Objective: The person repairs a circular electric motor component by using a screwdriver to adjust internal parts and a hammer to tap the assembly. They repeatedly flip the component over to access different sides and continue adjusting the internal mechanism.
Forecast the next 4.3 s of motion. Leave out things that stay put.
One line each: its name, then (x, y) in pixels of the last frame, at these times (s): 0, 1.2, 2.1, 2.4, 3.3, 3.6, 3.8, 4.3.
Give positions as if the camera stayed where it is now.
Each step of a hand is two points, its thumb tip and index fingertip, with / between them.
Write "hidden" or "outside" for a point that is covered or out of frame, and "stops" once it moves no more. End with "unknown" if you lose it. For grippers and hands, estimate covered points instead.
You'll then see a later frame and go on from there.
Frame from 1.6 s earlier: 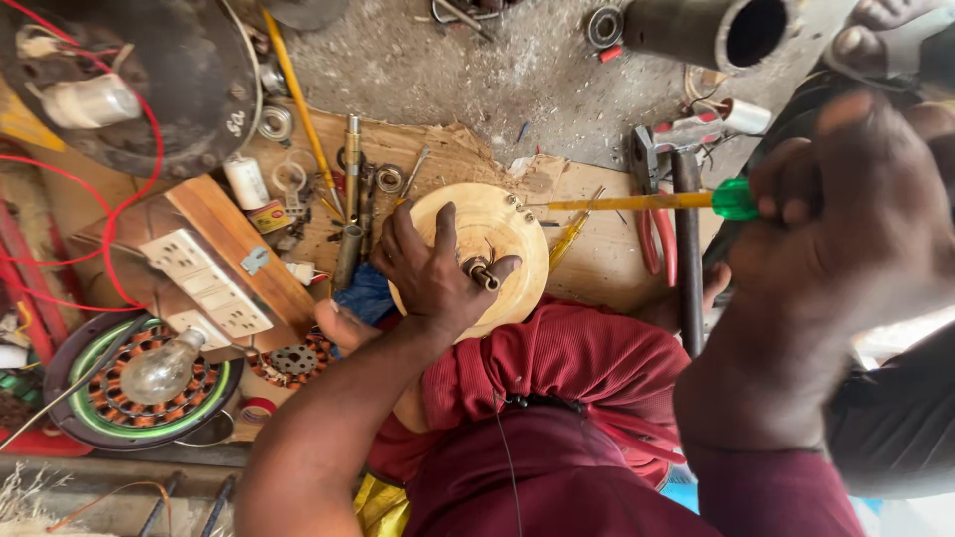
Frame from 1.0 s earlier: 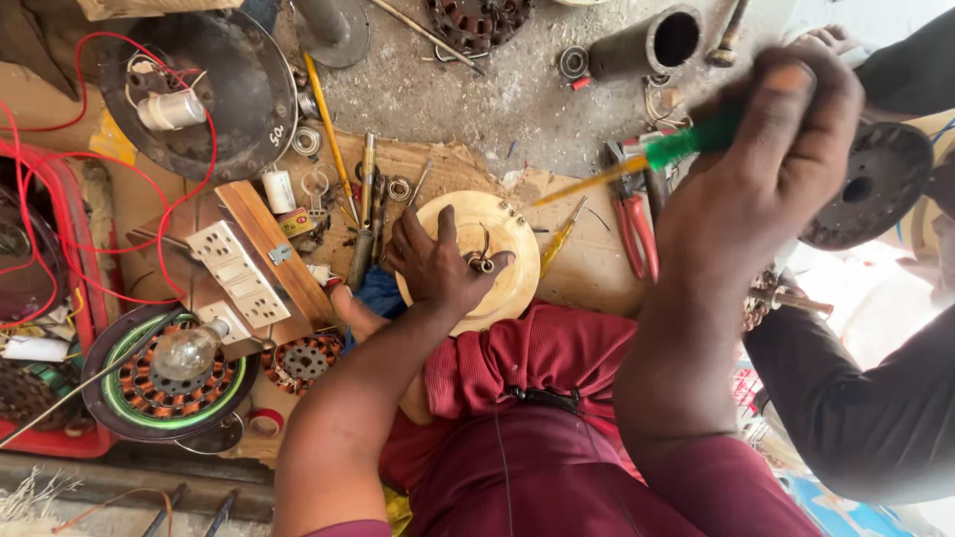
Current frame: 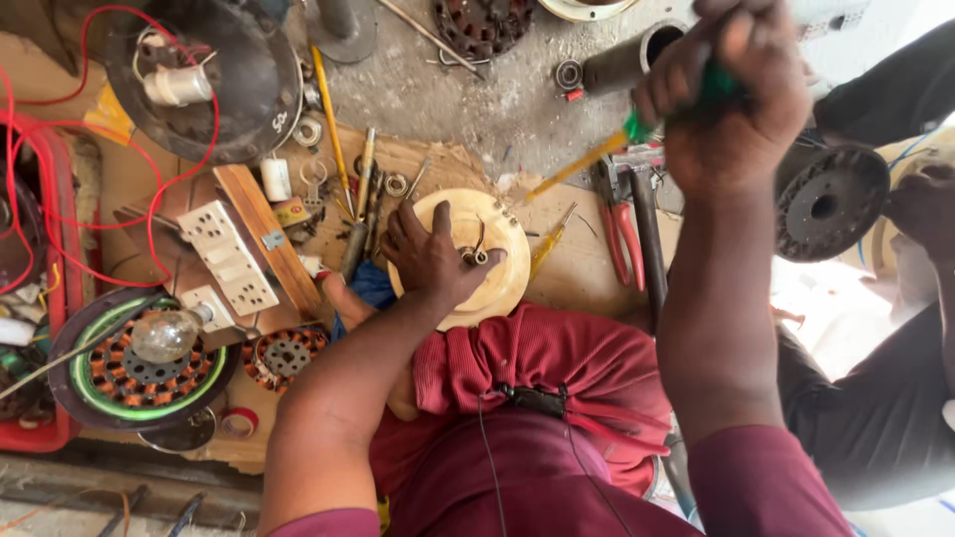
long screwdriver with green handle and yellow shaft: (619, 140) (672, 223) (645, 234) (637, 236) (644, 237) (650, 250) (604, 238) (634, 229)
left hand: (498, 248)/(442, 200) (477, 261)/(467, 245) (484, 263)/(427, 194) (485, 263)/(429, 195) (486, 256)/(434, 196) (482, 260)/(442, 194) (488, 253)/(443, 189) (489, 252)/(436, 191)
right hand: (751, 31)/(722, 42) (707, 226)/(804, 169) (663, 214)/(753, 184) (652, 212)/(736, 183) (831, 190)/(786, 206) (738, 197)/(746, 226) (719, 151)/(709, 166) (724, 166)/(684, 174)

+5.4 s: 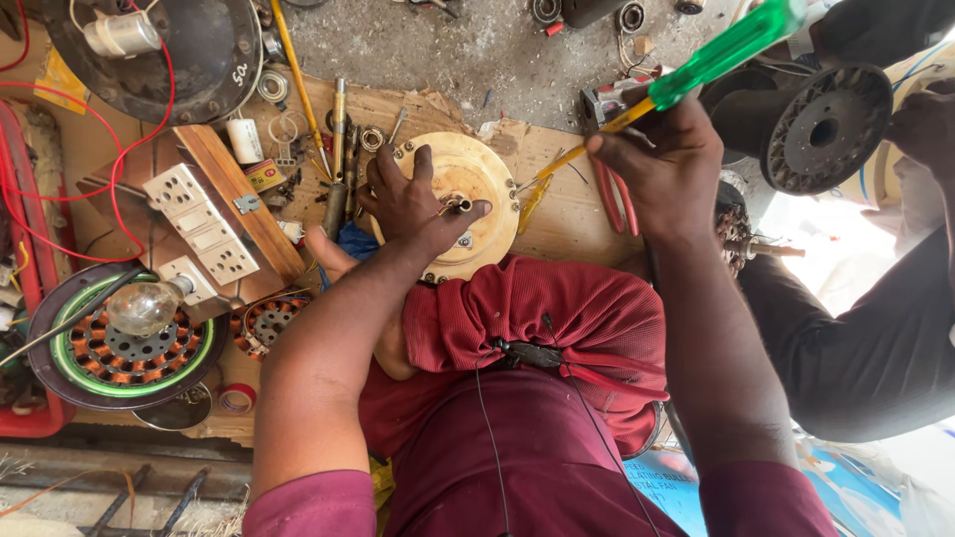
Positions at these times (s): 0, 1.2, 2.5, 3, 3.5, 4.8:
cream round fan motor housing: (446, 207) (432, 209) stops
long screwdriver with green handle and yellow shaft: (639, 110) (728, 139) (628, 189) (636, 184) (639, 180) (581, 190)
left hand: (484, 211)/(423, 149) (443, 188)/(382, 164) (470, 204)/(410, 151) (469, 202)/(410, 150) (468, 202)/(412, 149) (461, 197)/(409, 147)
right hand: (597, 140)/(627, 97) (775, 154)/(810, 94) (661, 193)/(748, 152) (678, 192)/(763, 143) (681, 190)/(768, 141) (633, 126)/(652, 152)

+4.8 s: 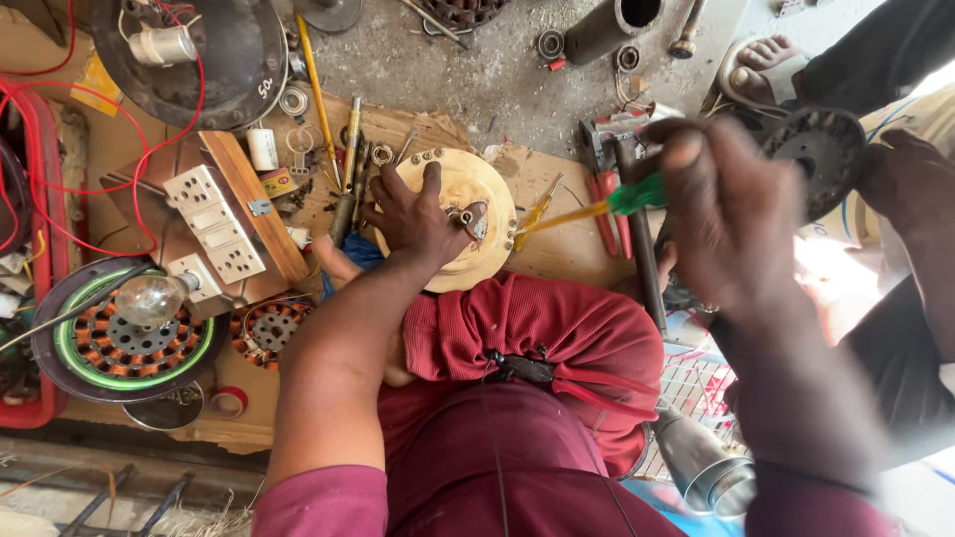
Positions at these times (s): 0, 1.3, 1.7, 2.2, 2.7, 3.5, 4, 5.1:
cream round fan motor housing: (446, 219) (447, 223) (455, 220) (448, 222) (456, 217) (481, 216) (484, 212) (488, 203)
long screwdriver with green handle and yellow shaft: (603, 206) (633, 199) (656, 206) (650, 222) (731, 159) (593, 201) stops
left hand: (479, 214)/(433, 165) (483, 218)/(431, 169) (423, 189)/(410, 146) (427, 151)/(417, 154) (411, 151)/(407, 164) (415, 190)/(405, 213) (433, 129)/(454, 156) (454, 194)/(436, 184)
right hand: (655, 148)/(670, 173) (611, 225)/(634, 180) (621, 230)/(640, 180) (600, 232)/(613, 214) (682, 186)/(696, 163) (530, 180)/(541, 175) (505, 164)/(506, 139) (549, 203)/(558, 200)

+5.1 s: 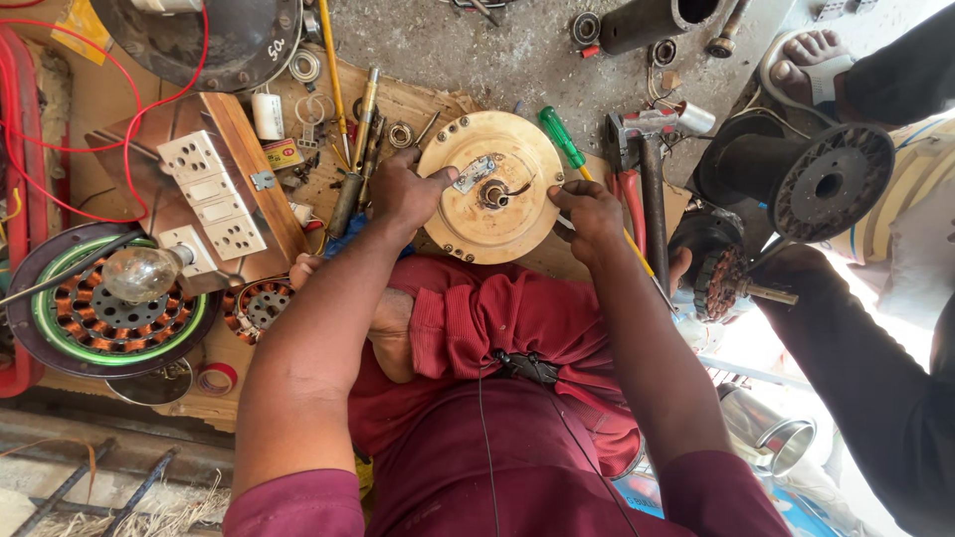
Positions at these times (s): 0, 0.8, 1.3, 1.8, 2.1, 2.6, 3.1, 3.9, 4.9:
cream round fan motor housing: (489, 186) (495, 182) (481, 186) (481, 186) (469, 189) (470, 184) (472, 187) (476, 184) (480, 182)
long screwdriver with green handle and yellow shaft: (595, 189) (590, 173) (796, 167) (751, 169) (635, 145) (601, 133) (553, 142) (677, 110) (687, 92)
left hand: (453, 174)/(435, 162) (455, 185)/(415, 195) (337, 173)/(330, 182) (346, 168)/(320, 160) (453, 181)/(399, 173) (450, 190)/(413, 188) (453, 189)/(408, 186) (460, 185)/(415, 181) (455, 183)/(409, 178)
right hand: (553, 191)/(562, 188) (595, 189)/(593, 161) (862, 148)/(838, 145) (797, 166)/(951, 124) (695, 135)/(812, 90) (672, 137)/(759, 105) (652, 134)/(707, 93) (739, 48)/(805, 16) (632, 103)/(655, 72)

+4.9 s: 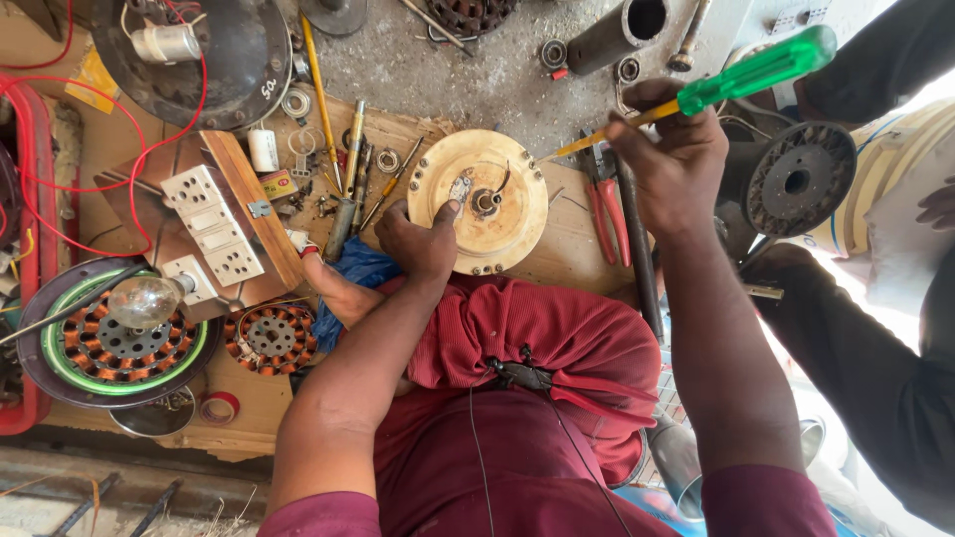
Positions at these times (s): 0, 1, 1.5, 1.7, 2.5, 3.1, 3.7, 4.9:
long screwdriver with green handle and yellow shaft: (667, 109) (689, 108) (677, 179) (599, 198) (558, 216) stops
hammer with reddish head and dark metal handle: (637, 239) (637, 239) (637, 239) (637, 239) (643, 226) (580, 226) (570, 250) (404, 311)
left hand: (453, 204)/(409, 201) (527, 189)/(538, 177) (452, 117)/(447, 110) (309, 156)/(307, 162) (509, 234)/(424, 160) (514, 209)/(452, 152) (509, 207)/(464, 157) (490, 205)/(450, 149)
right hand: (617, 122)/(636, 94) (620, 159)/(636, 135) (668, 200)/(665, 181) (611, 218)/(606, 189) (628, 184)/(649, 167) (552, 204)/(555, 188) (604, 208)/(640, 147) (583, 210)/(584, 202)

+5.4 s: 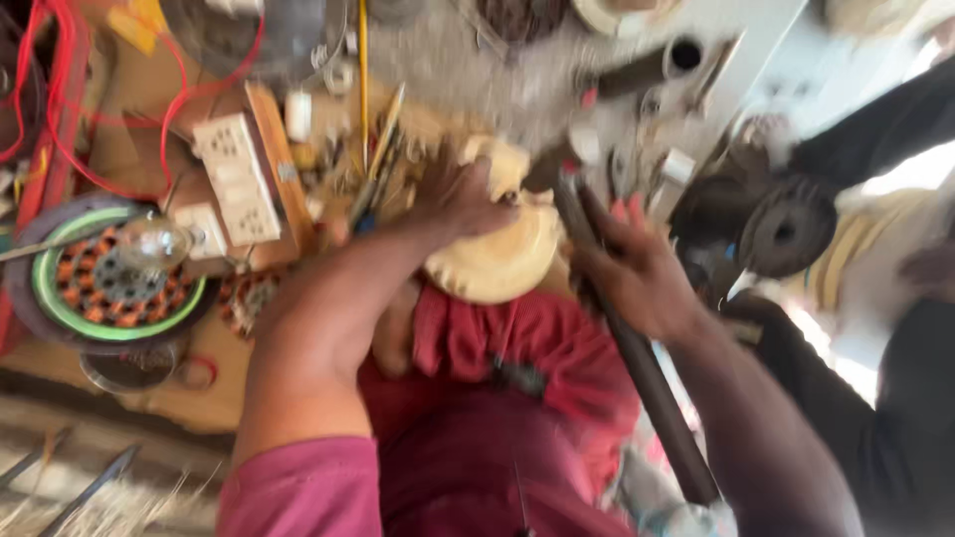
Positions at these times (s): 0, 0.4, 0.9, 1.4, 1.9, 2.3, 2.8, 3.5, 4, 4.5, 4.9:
hammer with reddish head and dark metal handle: (619, 306) (631, 299) (689, 246) (785, 185) (602, 302) (613, 307) (647, 301) (622, 272) (596, 219) stops
left hand: (515, 207)/(487, 159) (513, 209)/(476, 178) (514, 202)/(474, 156) (514, 199)/(481, 139) (517, 208)/(490, 144) (522, 216)/(494, 154) (511, 219)/(491, 187) (523, 221)/(463, 181) (496, 269)/(479, 209) (499, 271)/(474, 202) (494, 218)/(461, 204)
right hand: (574, 236)/(571, 243) (617, 235)/(635, 164) (668, 221)/(675, 214) (710, 190)/(720, 169) (619, 240)/(624, 215) (636, 209)/(629, 191) (611, 250)/(614, 198) (625, 225)/(626, 210) (495, 189)/(482, 163) (489, 187)/(519, 143) (547, 195)/(538, 205)

